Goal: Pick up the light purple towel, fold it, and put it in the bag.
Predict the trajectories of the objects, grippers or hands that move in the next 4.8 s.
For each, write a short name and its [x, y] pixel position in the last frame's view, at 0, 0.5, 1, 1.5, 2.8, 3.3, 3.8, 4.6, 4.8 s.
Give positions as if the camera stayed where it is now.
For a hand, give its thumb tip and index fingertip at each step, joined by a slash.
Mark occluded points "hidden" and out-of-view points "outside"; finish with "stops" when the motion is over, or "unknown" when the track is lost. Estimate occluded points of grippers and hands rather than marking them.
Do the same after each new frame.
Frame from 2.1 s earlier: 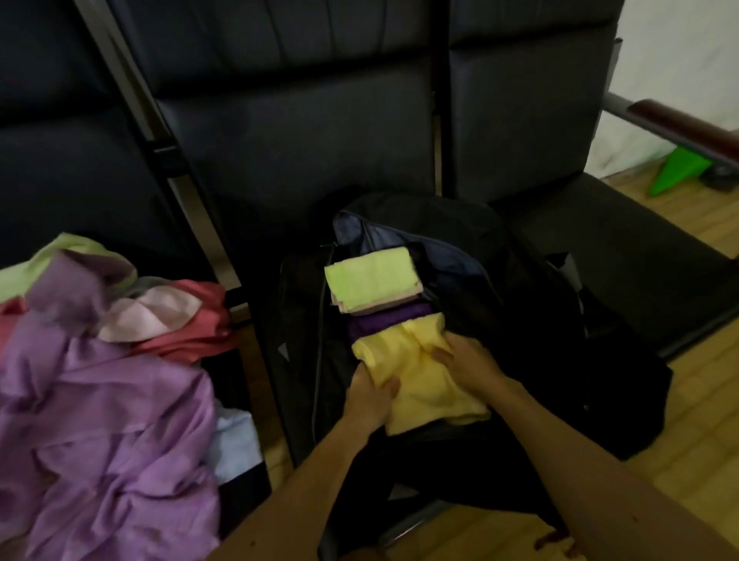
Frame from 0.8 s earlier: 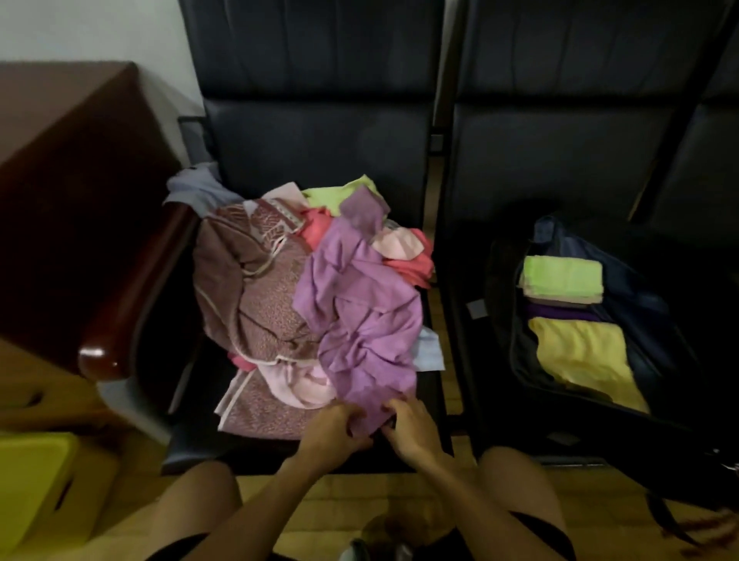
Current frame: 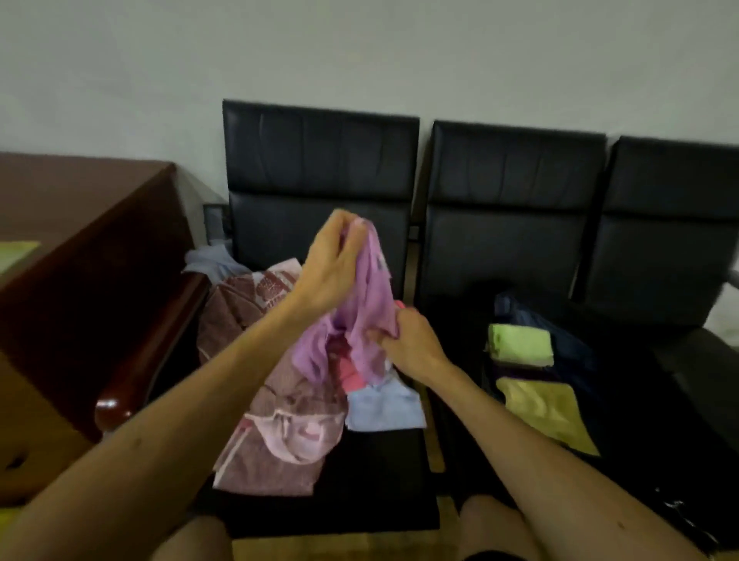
light purple towel: [360, 307] [370, 231] [453, 294] [395, 302] [373, 449] [384, 472] [373, 469] [381, 408] [384, 406]
left hand: [359, 224]/[363, 236] outside outside [299, 86]/[247, 106] [358, 326]/[354, 362] [397, 361]/[401, 384] [416, 377]/[398, 379] [352, 287]/[354, 320] [307, 287]/[334, 309]
right hand: [372, 331]/[376, 334] outside [480, 30]/outside [654, 198]/[663, 194] [434, 359]/[432, 381] [405, 380]/[398, 373] [410, 392]/[378, 376] [447, 358]/[445, 338] [452, 323]/[444, 316]

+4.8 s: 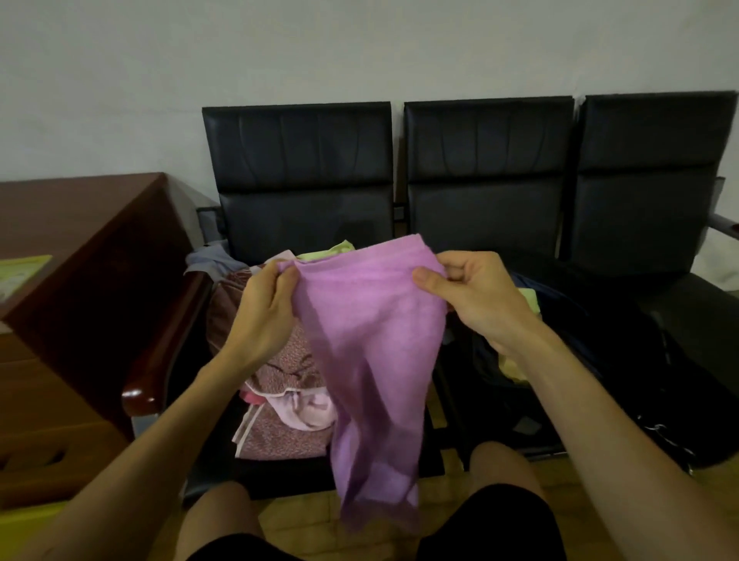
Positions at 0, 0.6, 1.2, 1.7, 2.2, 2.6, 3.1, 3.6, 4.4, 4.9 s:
light purple towel: [375, 364] [391, 399] [361, 425] [381, 416] [388, 412] [361, 442] [386, 409] [369, 377] [371, 365] [381, 383]
left hand: [291, 261]/[317, 277] [318, 264]/[344, 273] [239, 354]/[234, 382] [301, 344]/[357, 360] [375, 438]/[380, 442] [349, 376]/[357, 390] [363, 422]/[364, 385] [318, 299]/[315, 277] [311, 280]/[303, 260] [323, 301]/[312, 288]
right hand: [414, 273]/[408, 269] [448, 281]/[432, 295] [384, 444]/[376, 440] [411, 364]/[380, 356] [436, 324]/[412, 327] [384, 422]/[373, 426] [403, 353]/[391, 347] [407, 312]/[419, 288] [429, 284]/[433, 264] [453, 306]/[456, 307]

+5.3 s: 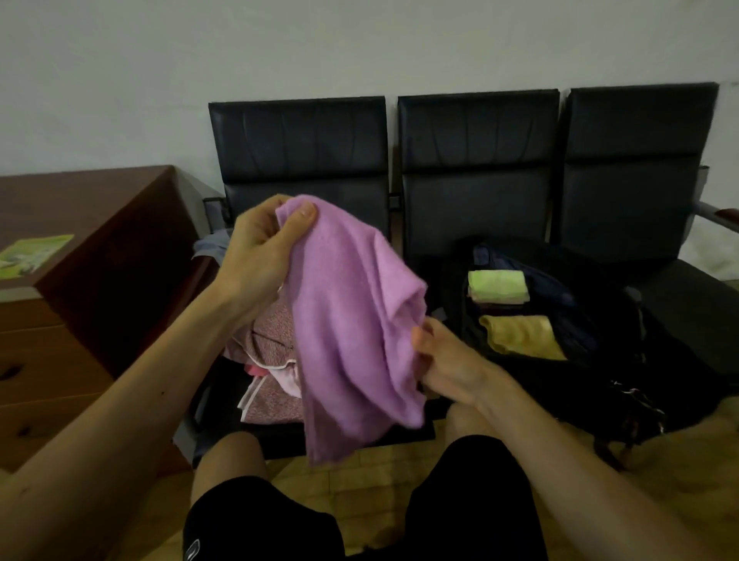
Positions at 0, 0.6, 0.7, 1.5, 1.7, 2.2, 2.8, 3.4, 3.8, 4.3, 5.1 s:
light purple towel: [352, 324] [356, 338] [364, 355] [356, 378] [359, 345] [370, 309] [442, 338] [557, 318] [553, 301] [547, 320] [570, 302]
black bag: [572, 341] [572, 341] [572, 341] [572, 341] [572, 341] [572, 341] [572, 341] [572, 341] [572, 341] [566, 347] [554, 337]
left hand: [310, 205]/[322, 215] [281, 256]/[331, 273] [275, 275]/[349, 295] [330, 341]/[321, 343] [331, 323]/[326, 304] [337, 276]/[330, 257] [411, 263]/[414, 270] [533, 305]/[530, 318] [542, 291]/[551, 296] [531, 306]/[539, 316] [567, 303]/[561, 304]
right hand: [382, 333]/[381, 334] [388, 312]/[367, 310] [392, 305]/[371, 303] [386, 349]/[397, 330] [392, 328]/[411, 291] [411, 279]/[415, 265] [470, 336]/[464, 334] [572, 261]/[609, 295] [598, 307]/[623, 306] [679, 294]/[682, 290] [580, 289]/[591, 279]

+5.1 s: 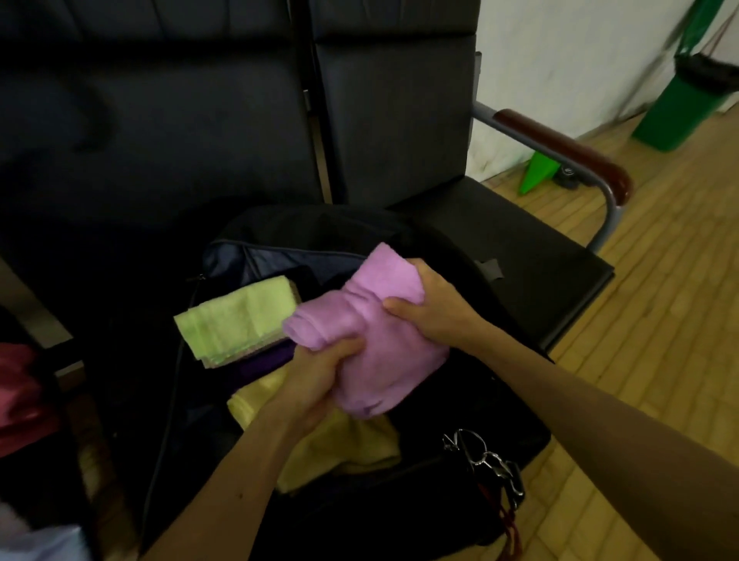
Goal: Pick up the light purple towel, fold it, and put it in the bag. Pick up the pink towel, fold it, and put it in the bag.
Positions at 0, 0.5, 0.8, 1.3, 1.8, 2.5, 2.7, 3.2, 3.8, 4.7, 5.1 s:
light purple towel: [372, 333] [403, 373] [389, 383] [393, 427] stops
left hand: [367, 342]/[359, 333] [387, 379]/[356, 336] [353, 368]/[348, 350] outside outside unknown
right hand: [382, 303]/[395, 269] [419, 357]/[422, 334] [385, 354]/[395, 329] outside outside unknown

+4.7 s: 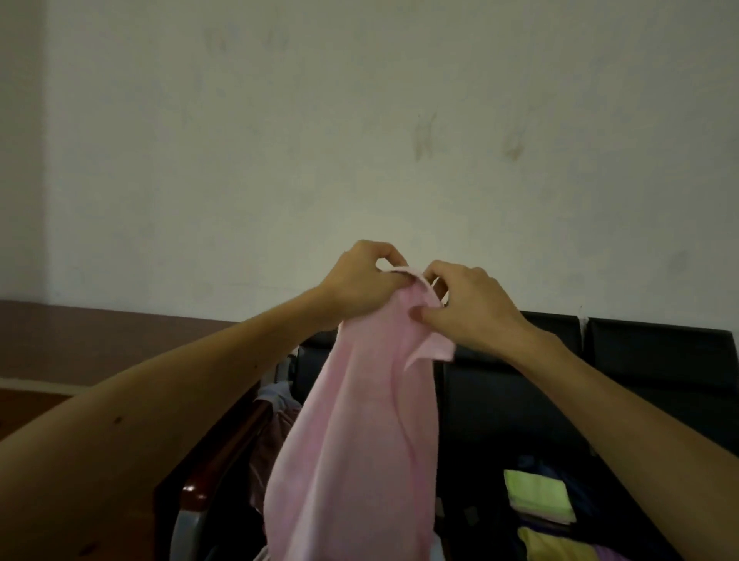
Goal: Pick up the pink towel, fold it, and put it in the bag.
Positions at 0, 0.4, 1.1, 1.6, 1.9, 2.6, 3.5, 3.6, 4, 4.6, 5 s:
pink towel: [364, 428] [398, 409] [414, 468] [381, 528] [376, 527] [368, 511] [369, 548] [376, 518] [385, 483] [379, 479] [384, 447]
left hand: [407, 273]/[410, 275] [373, 302]/[369, 294] [300, 383]/[308, 384] [308, 422]/[317, 437] [317, 446]/[318, 474] [376, 502]/[382, 495] [373, 519]/[371, 505] [365, 503]/[364, 489] [361, 443]/[366, 438] [373, 378]/[372, 382] [359, 350]/[362, 359]
right hand: [407, 308]/[418, 294] [455, 267]/[438, 272] [473, 335]/[473, 341] [457, 455]/[455, 471] [432, 487]/[432, 493] [390, 498]/[379, 497] [418, 524]/[410, 536] [436, 490]/[423, 492] [418, 434]/[427, 448] [407, 390]/[404, 389] [404, 365]/[408, 372]

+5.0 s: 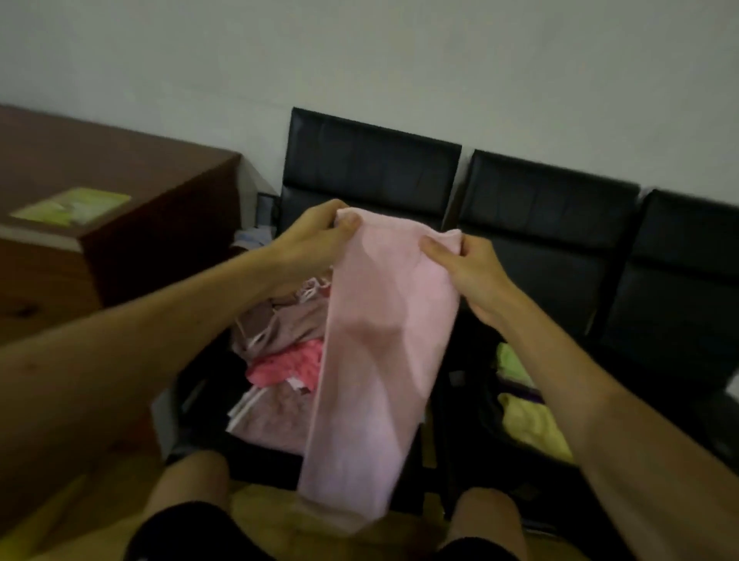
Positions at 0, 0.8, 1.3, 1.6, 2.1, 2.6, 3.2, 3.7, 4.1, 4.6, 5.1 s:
pink towel: [375, 359] [341, 367] [372, 381] [378, 384] [359, 408] [369, 429] [368, 440] [386, 395] [367, 374] [374, 378] [385, 355]
left hand: [354, 214]/[358, 228] [330, 211]/[331, 217] [308, 303]/[359, 331] [359, 402]/[374, 419] [356, 347]/[372, 361] [363, 387]/[368, 359] [354, 356]/[357, 335] [365, 336]/[383, 308] [359, 295]/[354, 282] [353, 311]/[332, 302] [387, 252]/[393, 268]
right hand: [419, 244]/[422, 253] [395, 334]/[381, 317] [422, 287]/[391, 287] [433, 283]/[409, 285] [421, 343]/[374, 360] [404, 390]/[393, 382] [417, 373]/[422, 365] [430, 328]/[430, 328] [431, 329]/[435, 313] [436, 323]/[445, 323] [454, 299]/[437, 294]

